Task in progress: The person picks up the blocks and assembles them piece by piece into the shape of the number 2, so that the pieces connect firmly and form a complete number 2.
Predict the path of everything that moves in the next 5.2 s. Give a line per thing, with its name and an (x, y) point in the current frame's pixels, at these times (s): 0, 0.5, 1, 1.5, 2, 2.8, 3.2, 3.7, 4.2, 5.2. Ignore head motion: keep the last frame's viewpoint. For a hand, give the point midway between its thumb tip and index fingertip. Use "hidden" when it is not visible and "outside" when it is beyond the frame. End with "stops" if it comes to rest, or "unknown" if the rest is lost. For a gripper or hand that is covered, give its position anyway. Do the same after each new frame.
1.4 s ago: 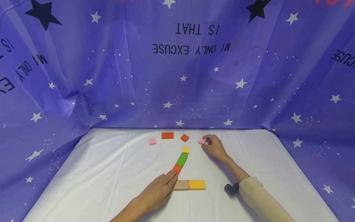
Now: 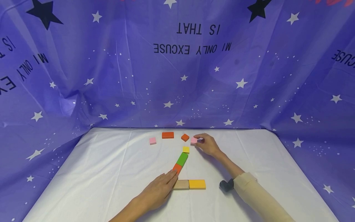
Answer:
small pink square block: (194, 141) (188, 141) (186, 142) stops
right hand: (194, 141) (188, 141) (187, 142) (186, 143) (185, 143) (186, 144) (187, 140) (186, 137) stops

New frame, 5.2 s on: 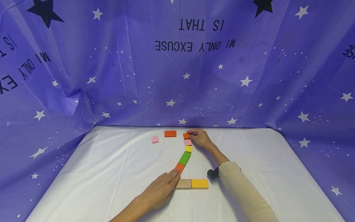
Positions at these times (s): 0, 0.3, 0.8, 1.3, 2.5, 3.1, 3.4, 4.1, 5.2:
left hand: (177, 182) (177, 183) (177, 183) (177, 182) (176, 182) (176, 182) (176, 182) (176, 182) (171, 146)
right hand: (187, 135) (187, 135) (186, 135) (186, 135) (187, 132) (188, 135) (186, 139) (183, 145) (183, 146)

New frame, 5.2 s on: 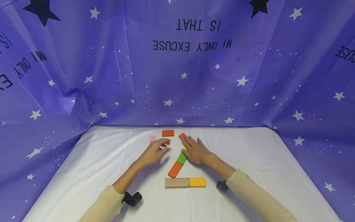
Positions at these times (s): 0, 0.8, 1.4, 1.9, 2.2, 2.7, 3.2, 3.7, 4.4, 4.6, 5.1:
left hand: (169, 145) (167, 132) (166, 131) (167, 133) (169, 133) (171, 134) (171, 133) (172, 133) (168, 132) (164, 132) (155, 136)

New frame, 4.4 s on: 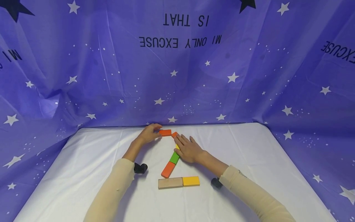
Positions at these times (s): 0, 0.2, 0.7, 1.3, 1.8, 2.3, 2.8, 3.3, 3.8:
small pink square block: hidden hidden (145, 139) (145, 139) (145, 139) (152, 137) (155, 134) stops
left hand: (160, 131) (156, 131) (146, 136) (144, 140) (145, 139) (152, 137) (154, 135) stops

